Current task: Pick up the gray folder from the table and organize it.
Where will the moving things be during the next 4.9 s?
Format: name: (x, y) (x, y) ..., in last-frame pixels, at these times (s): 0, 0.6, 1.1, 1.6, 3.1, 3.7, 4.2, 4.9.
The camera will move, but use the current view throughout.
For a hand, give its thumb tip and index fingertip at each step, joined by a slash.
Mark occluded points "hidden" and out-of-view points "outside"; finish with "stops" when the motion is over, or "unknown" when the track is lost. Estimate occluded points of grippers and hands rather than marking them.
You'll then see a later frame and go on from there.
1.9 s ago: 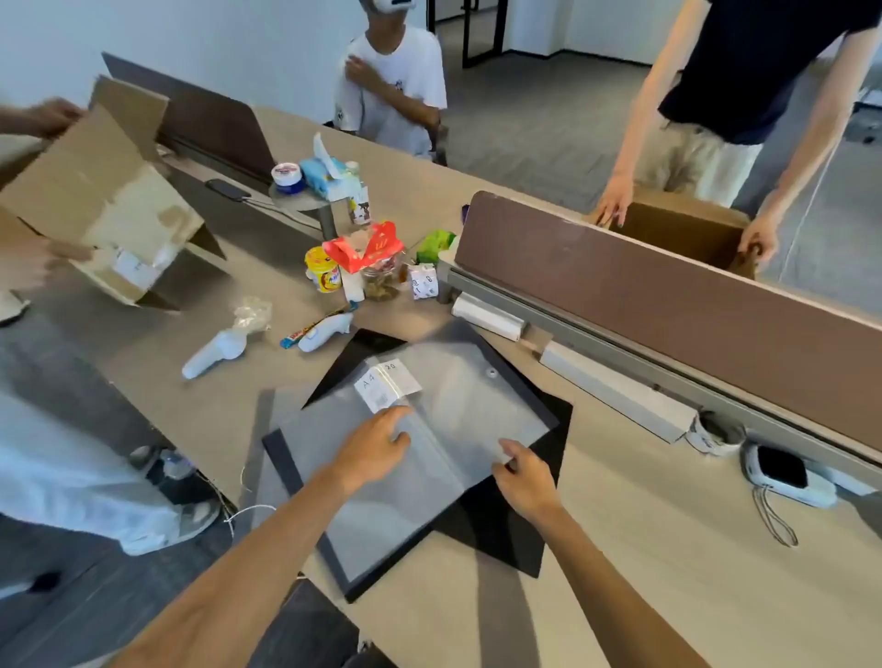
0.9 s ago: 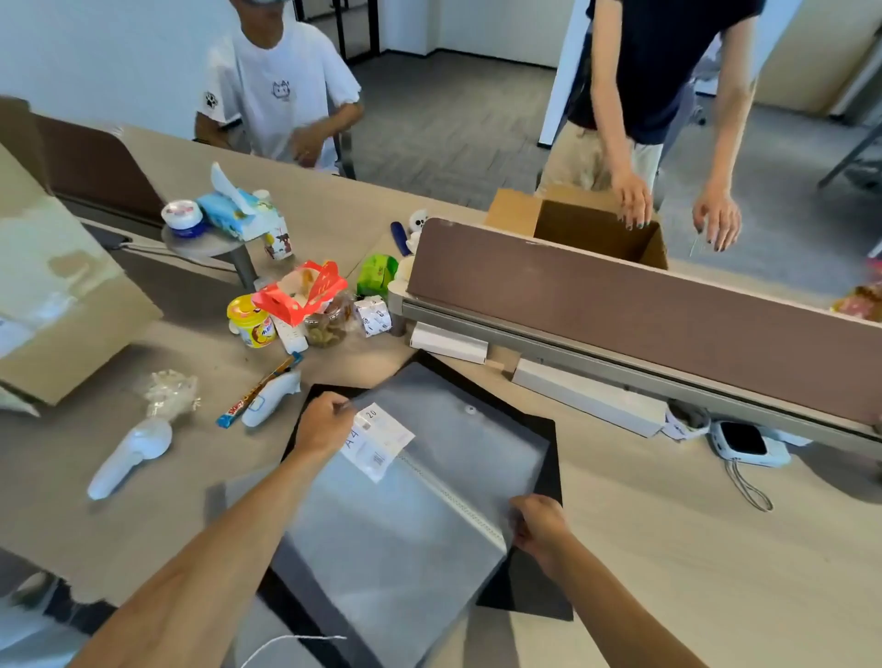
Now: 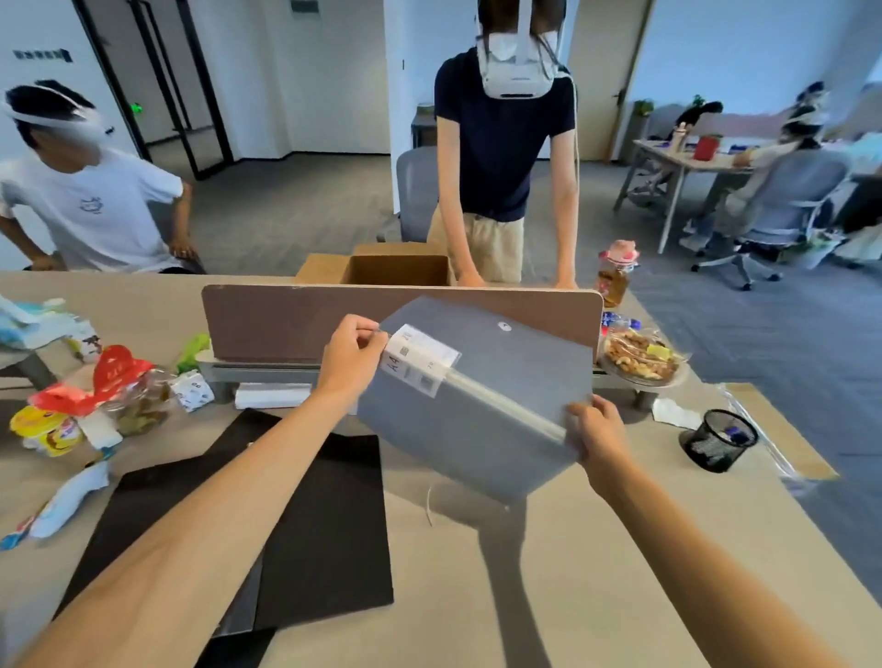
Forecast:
gray translucent folder with string: (475, 395) (390, 519) (399, 509) (419, 497) (380, 513) (372, 518) stops
left hand: (381, 331)/(378, 328) (326, 509)/(315, 494) (368, 518)/(328, 520) (380, 504)/(371, 496) (400, 565)/(377, 509) (385, 570)/(376, 515) stops
right hand: (569, 408)/(578, 397) (455, 585)/(451, 586) (473, 520)/(481, 512) (486, 523)/(491, 529) (432, 542)/(425, 542) (434, 507)/(423, 508) (452, 535)/(451, 542) (427, 512)/(427, 503)

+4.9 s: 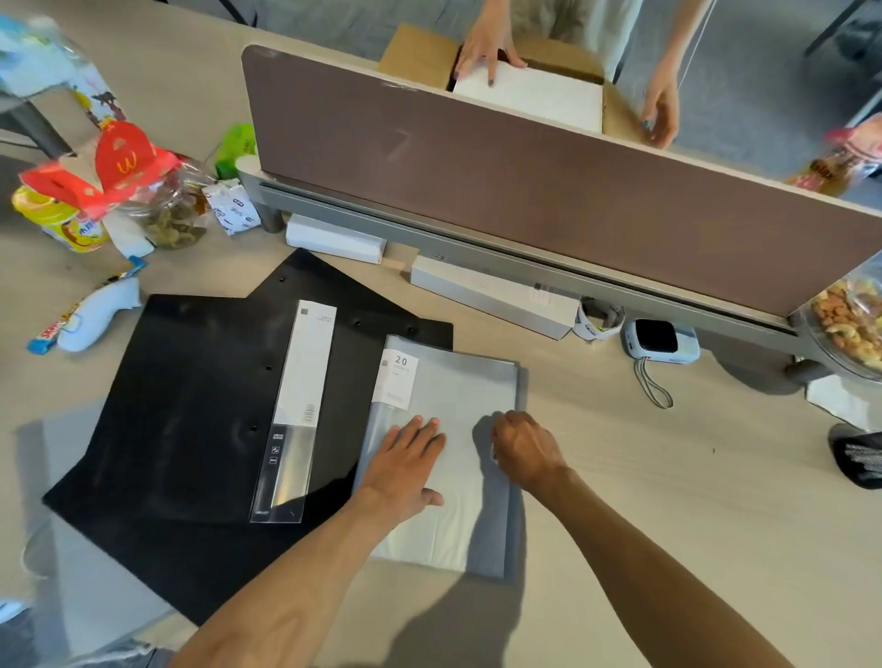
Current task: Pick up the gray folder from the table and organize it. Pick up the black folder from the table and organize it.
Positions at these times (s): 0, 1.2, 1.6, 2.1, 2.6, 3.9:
gray translucent folder with string: (448, 455) (454, 456) (441, 465) (516, 527) (719, 589) (750, 570)
black folder with white spine label: (283, 413) (283, 413) (283, 413) (283, 413) (283, 413) (304, 408)
left hand: (443, 489)/(441, 426) (442, 488)/(442, 427) (401, 464)/(382, 414) (461, 453)/(462, 441) (624, 510)/(608, 499) (305, 514)/(317, 437)
right hand: (502, 442)/(502, 428) (504, 498)/(500, 482) (524, 479)/(513, 457) (605, 542)/(602, 525) (804, 604)/(799, 583) (418, 456)/(427, 444)

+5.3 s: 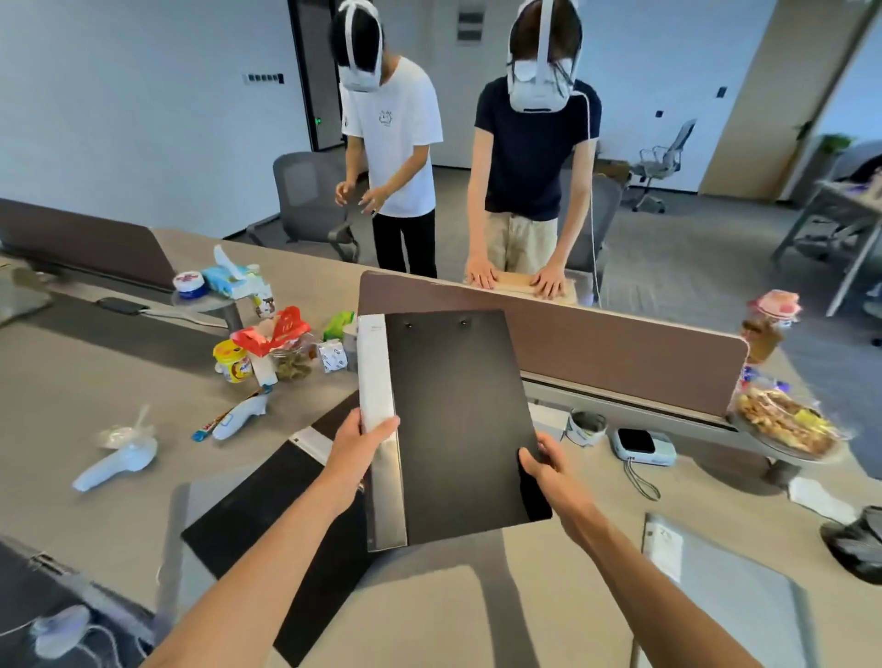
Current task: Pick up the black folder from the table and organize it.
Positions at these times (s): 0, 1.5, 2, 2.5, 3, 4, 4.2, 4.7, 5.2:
gray translucent folder with string: (728, 606) (728, 606) (743, 648) (568, 559) (532, 562) (672, 640) (695, 653) stops
black folder with white spine label: (448, 427) (541, 558) (541, 558) (541, 558) (541, 558) outside outside outside outside
left hand: (396, 417)/(385, 409) (649, 609)/(644, 591) (686, 598)/(670, 586) (530, 517)/(507, 503) (482, 541)/(481, 510) (630, 613)/(627, 572) (662, 621)/(664, 586) (654, 616)/(635, 589) (667, 608)/(647, 586)
right hand: (520, 452)/(512, 439) (741, 659)/(744, 657) (800, 663)/outside (618, 546)/(622, 552) (598, 592)/(599, 600) (743, 653)/(748, 663) outside outside outside

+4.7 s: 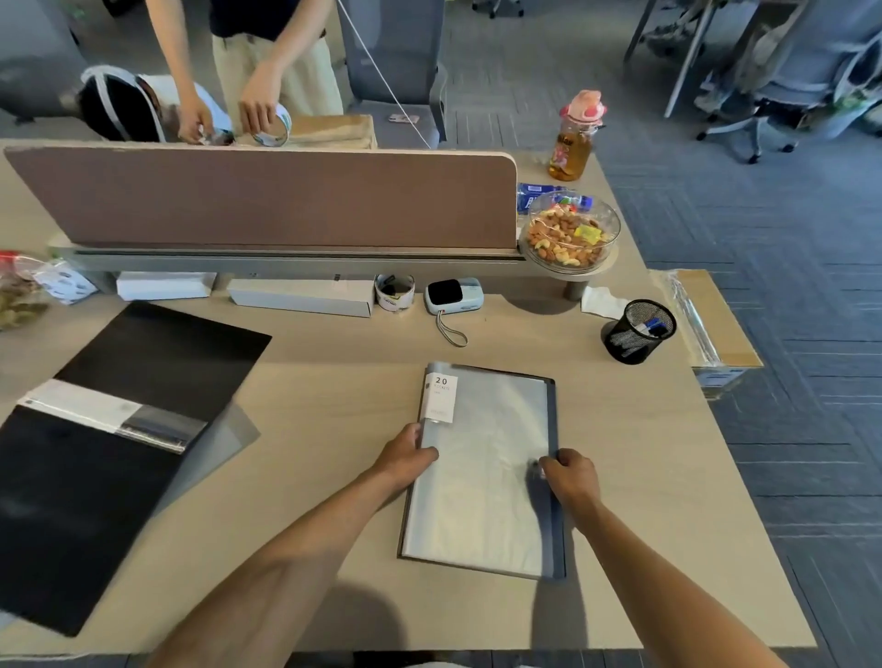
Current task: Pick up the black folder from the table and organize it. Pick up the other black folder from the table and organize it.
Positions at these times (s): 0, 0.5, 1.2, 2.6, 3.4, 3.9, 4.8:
gray translucent folder with string: (487, 468) (491, 466) (512, 414) stops
black folder with white spine label: (108, 420) (108, 420) (108, 420) (120, 427) (143, 346) (171, 349) (286, 457)
left hand: (433, 460)/(430, 438) (441, 452)/(437, 432) (308, 445)/(307, 418) (14, 394)/(11, 384) (13, 327)/outside (125, 357)/(106, 353) (259, 429)/(266, 407)
right hand: (544, 463)/(549, 476) (546, 460)/(552, 468) (370, 421)/(380, 413) (220, 374)/(229, 365) (274, 338)/(271, 316) (281, 361)/(315, 349) (343, 443)/(368, 438)

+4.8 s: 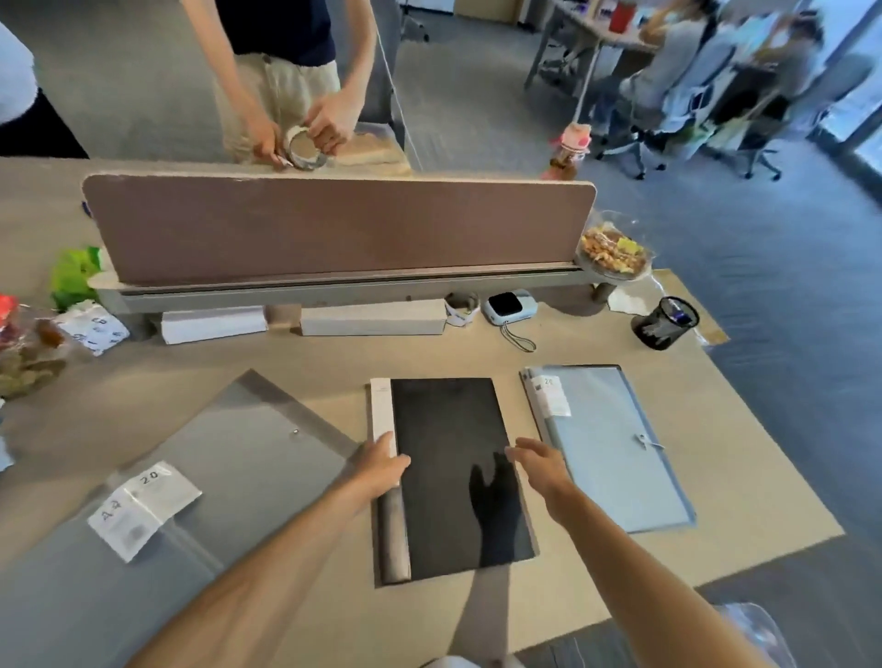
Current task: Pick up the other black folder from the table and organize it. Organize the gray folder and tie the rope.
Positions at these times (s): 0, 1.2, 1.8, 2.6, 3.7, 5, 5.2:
gray translucent folder with string: (609, 443) (622, 443) (463, 476) (525, 463) (571, 410) stops
black folder with white spine label: (448, 475) (476, 464) (476, 464) hidden hidden hidden hidden
gray translucent folder with string: (165, 537) (165, 537) (165, 537) (165, 537) (165, 537) (216, 550) (215, 557)
left hand: (408, 454)/(391, 433) (589, 436)/(568, 434) (430, 459)/(412, 447) (477, 451)/(460, 442) (397, 491)/(375, 473) (244, 600)/(203, 529) (273, 612)/(229, 525)
right hand: (507, 450)/(514, 443) (643, 426)/(642, 436) (507, 435)/(513, 435) (560, 439)/(566, 444) (461, 435)/(452, 427) (326, 446)/(349, 439) (329, 447)/(339, 445)

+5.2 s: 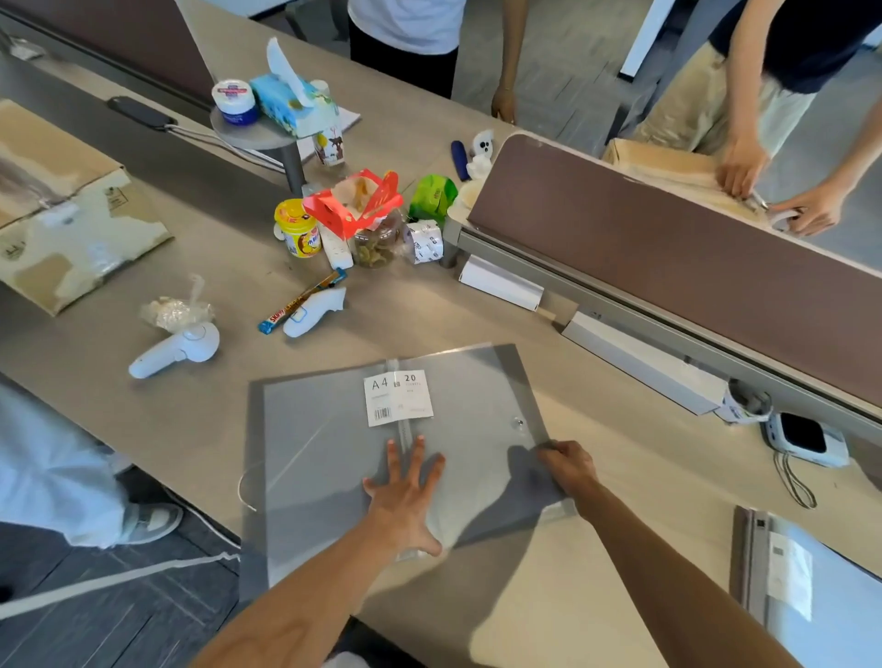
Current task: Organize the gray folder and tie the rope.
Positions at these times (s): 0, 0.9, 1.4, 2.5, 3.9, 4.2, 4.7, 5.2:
gray translucent folder with string: (402, 461) (450, 432) (603, 421) (473, 469) stops
left hand: (437, 549)/(440, 456) (450, 455)/(410, 422) (571, 421)/(566, 411) (498, 513)/(509, 458) (466, 509)/(481, 460) (461, 504)/(487, 466) (474, 487)/(528, 468) (472, 488)/(519, 463)
right hand: (541, 451)/(543, 452) (607, 434)/(591, 420) (700, 448)/(699, 434) (633, 517)/(616, 509) (514, 477)/(505, 479) (548, 472)/(543, 468) (550, 499)/(543, 502) (535, 534)/(534, 521)

